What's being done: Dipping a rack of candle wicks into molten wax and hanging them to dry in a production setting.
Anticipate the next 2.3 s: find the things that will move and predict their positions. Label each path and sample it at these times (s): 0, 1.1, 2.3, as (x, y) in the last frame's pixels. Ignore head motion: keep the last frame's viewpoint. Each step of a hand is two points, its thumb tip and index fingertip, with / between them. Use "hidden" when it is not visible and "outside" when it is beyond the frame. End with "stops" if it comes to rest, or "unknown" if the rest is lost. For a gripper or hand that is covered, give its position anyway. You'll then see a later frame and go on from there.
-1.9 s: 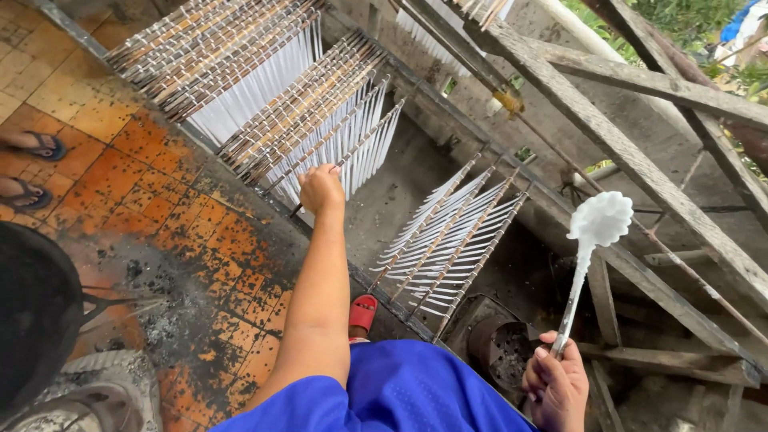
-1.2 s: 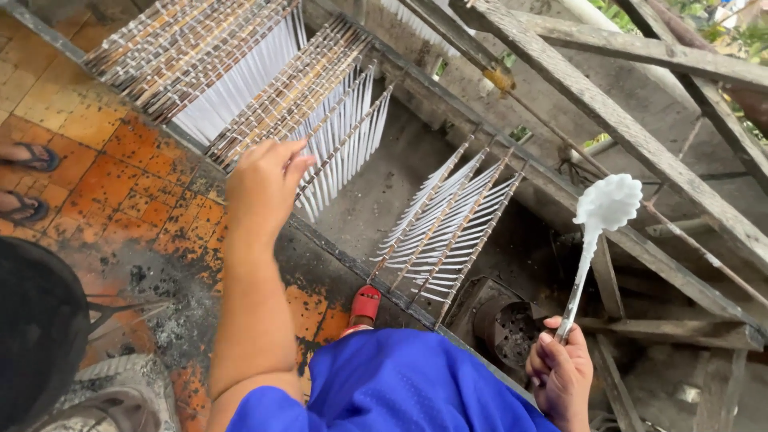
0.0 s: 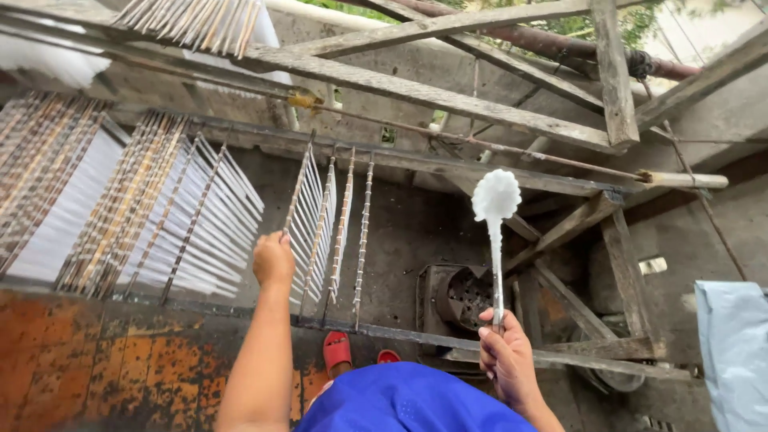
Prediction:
wax-coated ladle: (496, 240) outside hidden
wooden rod of candle wicks: (289, 226) outside hidden
left hand: (284, 236)/(282, 235) outside outside
right hand: (484, 329)/(484, 320) (129, 306)/(135, 343) outside

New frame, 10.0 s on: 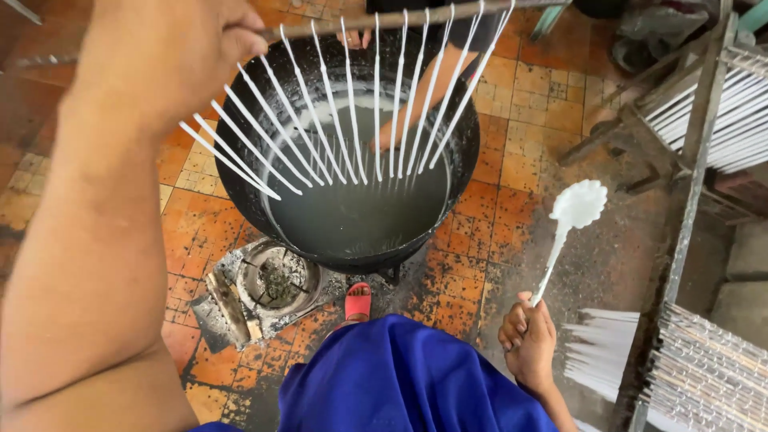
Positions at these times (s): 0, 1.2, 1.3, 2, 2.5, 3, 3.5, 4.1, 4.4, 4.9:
wax-coated ladle: (560, 240) (547, 219) (545, 222) (528, 234) (529, 242) (566, 225) (596, 167) outside (599, 1) (592, 3)
wooden rod of candle wicks: (300, 34) (355, 164) (359, 160) (365, 163) (362, 158) (368, 121) (335, 40) (307, 53) (290, 63) (301, 53)
left hand: (260, 47)/(262, 46) (337, 163)/(338, 168) (341, 158)/(342, 162) (354, 161)/(354, 166) (352, 158)/(353, 162) (340, 125)/(338, 134) (309, 39)/(309, 48) (265, 47)/(267, 53) (248, 59)/(252, 65) (298, 59)/(286, 26)
right hand: (528, 300)/(521, 295) (488, 282)/(493, 280) (485, 280)/(490, 279) (466, 281)/(469, 282) (467, 286)/(469, 288) (497, 282)/(502, 283) (538, 231)/(534, 232) (583, 26)/(546, 42) (572, 22)/(548, 53) (539, 33)/(536, 60)

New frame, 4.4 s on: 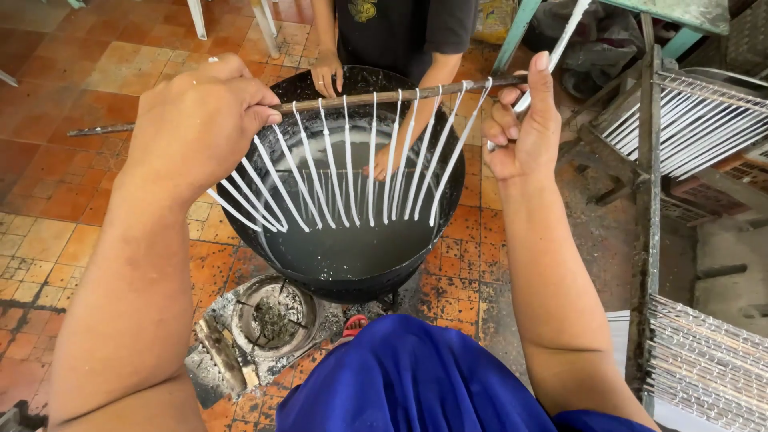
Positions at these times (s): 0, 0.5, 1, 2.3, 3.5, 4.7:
wax-coated ladle: (562, 42) (555, 43) (560, 48) (561, 74) (594, 234) (583, 255)
wooden rod of candle wicks: (306, 106) (317, 96) (313, 108) (333, 112) (356, 186) (359, 179)
left hand: (269, 104)/(270, 110) (318, 100)/(309, 74) (371, 100)/(370, 95) (245, 113)/(246, 110) (341, 186)/(340, 185) (348, 180)/(350, 180)
right hand: (543, 58)/(525, 84) (516, 69)/(515, 90) (518, 76)/(514, 94) (530, 81)/(531, 99) (565, 266)/(545, 269) (547, 297)/(529, 301)

